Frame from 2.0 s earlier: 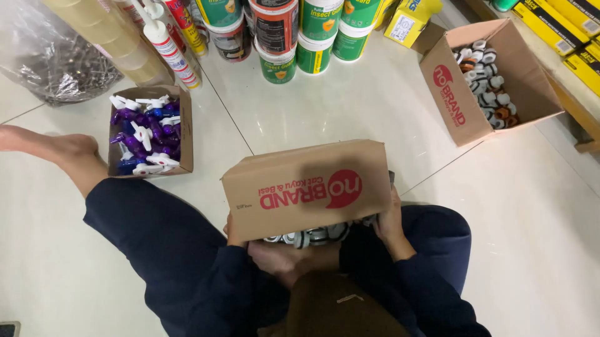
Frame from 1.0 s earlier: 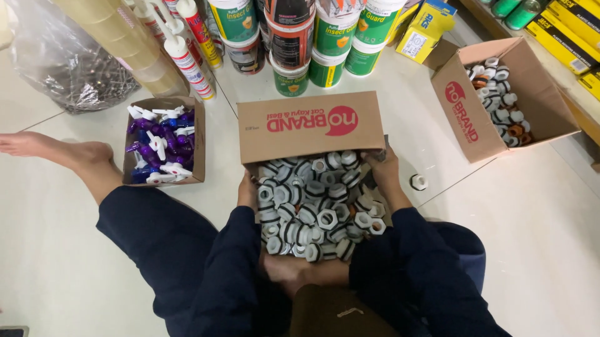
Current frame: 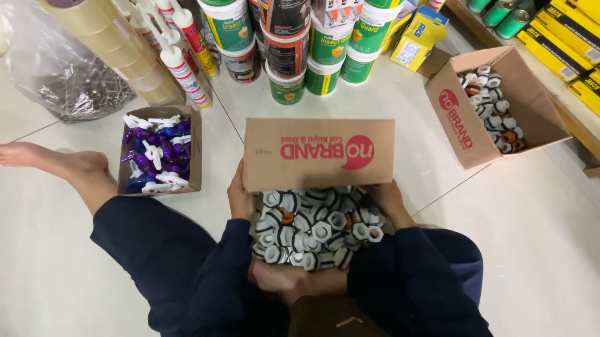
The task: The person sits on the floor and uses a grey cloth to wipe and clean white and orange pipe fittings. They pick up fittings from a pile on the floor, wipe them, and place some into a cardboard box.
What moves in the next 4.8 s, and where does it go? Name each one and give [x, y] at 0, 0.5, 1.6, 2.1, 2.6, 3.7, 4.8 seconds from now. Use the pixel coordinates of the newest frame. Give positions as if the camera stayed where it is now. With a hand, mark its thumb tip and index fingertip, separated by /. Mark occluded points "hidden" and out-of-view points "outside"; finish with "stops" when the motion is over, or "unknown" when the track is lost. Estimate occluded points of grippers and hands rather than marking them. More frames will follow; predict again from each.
shallow noBRAND cardboard box: [319, 155] [318, 182] [328, 93] [245, 124] [249, 137] [246, 127] [251, 136]
grey cloth: hidden hidden [374, 168] [326, 130] [357, 135] hidden [302, 180]
left hand: [250, 173]/[243, 154] [243, 184]/[242, 173] [295, 171]/[290, 167] [221, 170]/[200, 166] [210, 185]/[209, 187] [191, 176]/[194, 181] [202, 183]/[198, 184]
right hand: [366, 181]/[370, 174] [369, 177]/[373, 173] [372, 136]/[373, 144] [308, 120]/[322, 123] [356, 135]/[364, 125] [328, 156]/[330, 158] [295, 188]/[295, 185]

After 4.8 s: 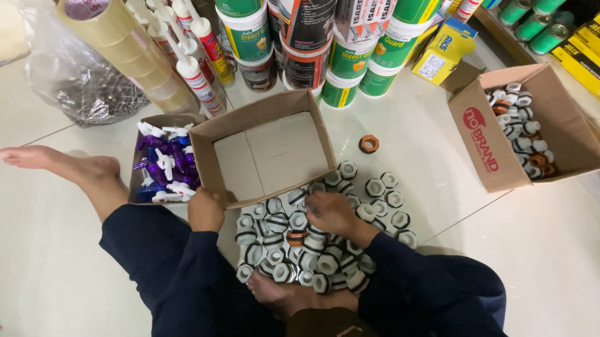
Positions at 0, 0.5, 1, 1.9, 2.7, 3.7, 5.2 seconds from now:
grey cloth: [314, 201] [347, 165] [345, 193] [411, 217] [378, 255] [339, 252] [332, 265]
orange pipe fitting: [368, 143] [368, 143] [368, 143] [405, 186] [371, 234] [321, 280] hidden
left hand: [211, 197]/[208, 198] [211, 192]/[207, 196] [276, 190]/[273, 180] [227, 246]/[225, 250] [247, 253]/[232, 247] [312, 241]/[326, 238] [314, 244]/[322, 238]
right hand: [306, 209]/[307, 206] [338, 172]/[339, 158] [338, 194]/[338, 189] [402, 191]/[406, 186] [379, 224]/[373, 227] [345, 253]/[340, 228] [330, 260]/[330, 246]

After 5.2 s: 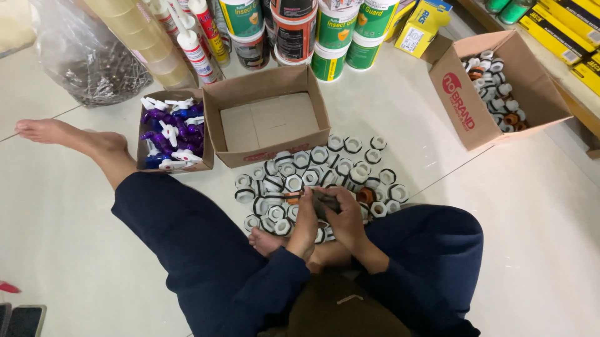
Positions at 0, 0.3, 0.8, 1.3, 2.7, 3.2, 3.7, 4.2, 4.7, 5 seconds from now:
grey cloth: [325, 203] [343, 197] [341, 203] [313, 237] [365, 186] [361, 184] [340, 197] [321, 196] [322, 201] [329, 202]
orange pipe fitting: hidden [315, 202] [303, 198] [305, 203] [269, 142] [261, 115] stops
orange pipe fitting: [365, 196] [365, 196] [365, 196] [365, 196] hidden hidden [311, 204] [312, 196] [312, 199] [319, 205]
left hand: [308, 181]/[316, 185] [301, 182]/[325, 200] [291, 183]/[304, 198] [289, 196]/[303, 199] [251, 130]/[264, 141] [309, 184]/[310, 181] [304, 185]/[312, 195] [300, 184]/[308, 196] [303, 188]/[312, 195] [312, 188]/[316, 201]
right hand: [324, 199]/[323, 187] [354, 176]/[346, 171] [357, 193]/[343, 185] [307, 217]/[301, 209] [358, 188]/[371, 190] [352, 193]/[368, 187] [332, 184]/[351, 184] [311, 202]/[318, 214] [314, 211]/[320, 217] [322, 221]/[325, 220]

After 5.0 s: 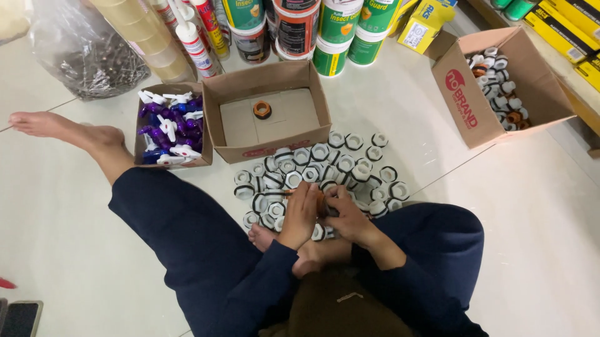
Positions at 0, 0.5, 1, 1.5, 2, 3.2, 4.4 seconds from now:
grey cloth: [330, 199] [323, 210] [335, 197] [332, 185] [333, 178] [319, 192] [356, 193]
orange pipe fitting: [320, 202] [312, 204] [320, 200] [320, 197] [320, 194] [317, 178] [277, 125]
left hand: [313, 185]/[317, 198] [312, 182]/[307, 196] [314, 178]/[325, 201] [327, 189]/[321, 185] [309, 185]/[328, 188] [312, 172]/[314, 185] [300, 194]/[290, 191]
right hand: [322, 219]/[326, 218] [315, 221]/[326, 215] [325, 196]/[328, 192] [333, 187]/[329, 169] [323, 182]/[338, 169] [320, 206]/[320, 187] [368, 185]/[359, 179]

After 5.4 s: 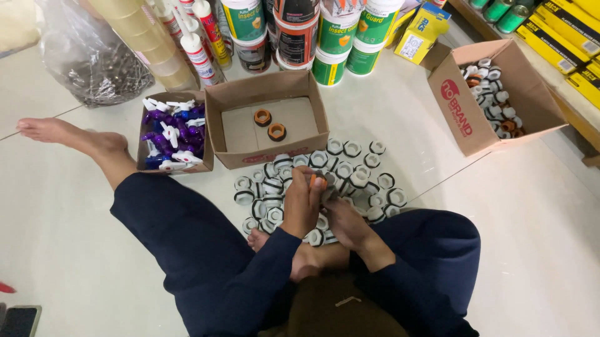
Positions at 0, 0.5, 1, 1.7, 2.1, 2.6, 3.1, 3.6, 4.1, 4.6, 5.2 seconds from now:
grey cloth: [329, 187] [332, 190] [332, 192] [338, 191] [345, 191] [348, 181] [345, 188] [345, 195] [369, 191] [367, 192] [364, 192]
orange pipe fitting: [316, 181] [322, 184] [319, 192] [324, 191] [327, 191] [335, 189] [318, 185] [277, 133] [243, 132] stops
left hand: [316, 177]/[310, 173] [322, 174]/[323, 179] [317, 174]/[322, 195] [334, 183]/[336, 195] [309, 177]/[331, 183] [351, 200]/[328, 177] [309, 170]/[321, 174] [253, 130]/[285, 143] [322, 200]/[333, 186] [314, 203]/[311, 198] [321, 199]/[324, 194]
right hand: [318, 195]/[307, 188] [327, 187]/[335, 167] [317, 205]/[334, 161] [337, 188]/[333, 181] [366, 167]/[338, 165] [353, 168]/[330, 171] [341, 183]/[337, 174] [367, 192]/[365, 186] [401, 185]/[388, 180] [394, 183]/[383, 177] [392, 181]/[380, 176]

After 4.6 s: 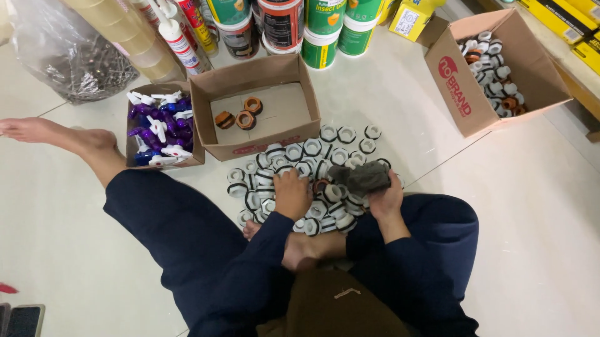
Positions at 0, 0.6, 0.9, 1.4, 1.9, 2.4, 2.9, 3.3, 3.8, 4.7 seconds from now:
grey cloth: [363, 178] [360, 178] [357, 179] [329, 166] [319, 195] [338, 180] [328, 184] [339, 181] [320, 180] [307, 192]
orange pipe fitting: [320, 187] [320, 187] [314, 170] [327, 190] [299, 172] [328, 189] [309, 190] [326, 204] [309, 196] hidden
left hand: [309, 192]/[306, 187] [316, 187]/[319, 182] [319, 174]/[313, 174] [321, 173]/[333, 177] [283, 162]/[299, 164] [310, 169]/[334, 183] [279, 165]/[300, 178] [310, 178]/[321, 191] [297, 174]/[303, 170] [301, 176]/[308, 185]
right hand: [391, 168]/[379, 162] [388, 166]/[376, 161] [384, 161]/[359, 157] [337, 170]/[328, 159] [322, 221]/[320, 197] [347, 162]/[333, 149] [321, 187]/[318, 174] [324, 178]/[328, 175] [319, 189]/[313, 188] [305, 205]/[303, 198]

